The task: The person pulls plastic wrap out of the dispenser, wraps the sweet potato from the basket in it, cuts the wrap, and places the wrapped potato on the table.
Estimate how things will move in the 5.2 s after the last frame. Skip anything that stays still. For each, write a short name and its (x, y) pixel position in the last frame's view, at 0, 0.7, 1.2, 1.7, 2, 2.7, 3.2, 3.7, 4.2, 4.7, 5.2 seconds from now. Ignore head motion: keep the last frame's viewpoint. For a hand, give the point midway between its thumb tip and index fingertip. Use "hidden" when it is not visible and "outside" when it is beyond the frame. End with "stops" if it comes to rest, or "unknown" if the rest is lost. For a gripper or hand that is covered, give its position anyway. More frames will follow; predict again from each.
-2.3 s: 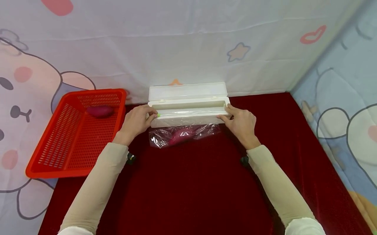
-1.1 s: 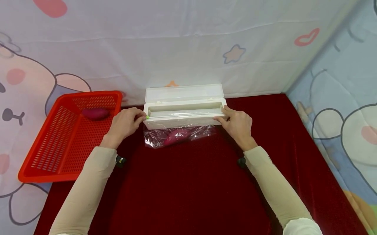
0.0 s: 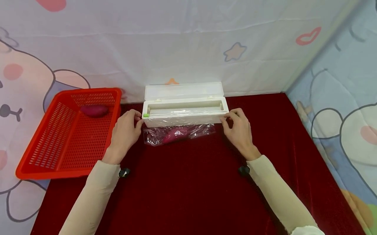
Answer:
left hand: (143, 118) (156, 110) (157, 111) (162, 115) (164, 117) (159, 119) (156, 120) (156, 121) (153, 121) (154, 128) (154, 133)
right hand: (218, 119) (202, 110) (199, 112) (201, 115) (204, 116) (209, 119) (211, 119) (213, 118) (213, 126) (213, 134) (210, 141)

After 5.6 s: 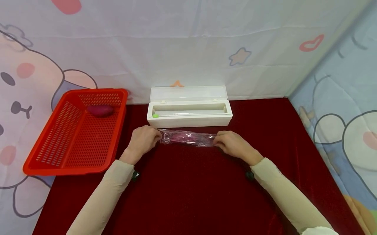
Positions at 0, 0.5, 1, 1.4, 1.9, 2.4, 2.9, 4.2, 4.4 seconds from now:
left hand: (160, 137) (158, 137) (156, 138) (160, 133) (180, 131) (178, 134) (175, 137) (173, 140) (174, 141)
right hand: (211, 143) (212, 142) (214, 144) (212, 140) (194, 135) (192, 136) (194, 134) (196, 139) (196, 139)

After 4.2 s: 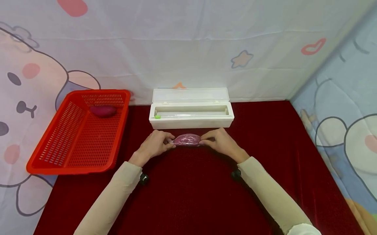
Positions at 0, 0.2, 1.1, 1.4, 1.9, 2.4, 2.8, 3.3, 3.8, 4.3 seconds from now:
purple sweet potato in plastic wrap: (187, 140) (188, 140) (186, 141) (187, 141) (187, 140) (186, 140) (189, 138) (202, 136) (218, 135) (232, 134)
clear plastic wrap sheet: (187, 140) (188, 140) (187, 141) (187, 141) (186, 140) (186, 140) (189, 138) (201, 136) (216, 135) (231, 134)
right hand: (198, 141) (197, 141) (197, 140) (197, 140) (186, 140) (186, 139) (190, 138) (202, 135) (216, 134) (230, 133)

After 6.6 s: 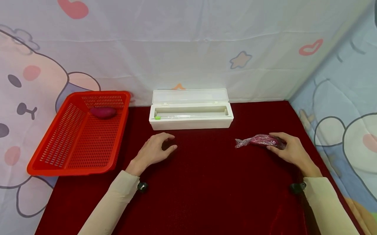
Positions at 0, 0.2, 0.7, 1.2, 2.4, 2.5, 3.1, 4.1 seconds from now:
clear plastic wrap sheet: (263, 140) (263, 140) (272, 142) stops
left hand: (174, 141) (173, 135) (166, 118) (161, 118) (160, 116) (158, 116) (161, 117) (161, 111)
right hand: (262, 139) (261, 137) (235, 122) (214, 116) (211, 113) (211, 113) (211, 114) (194, 112)

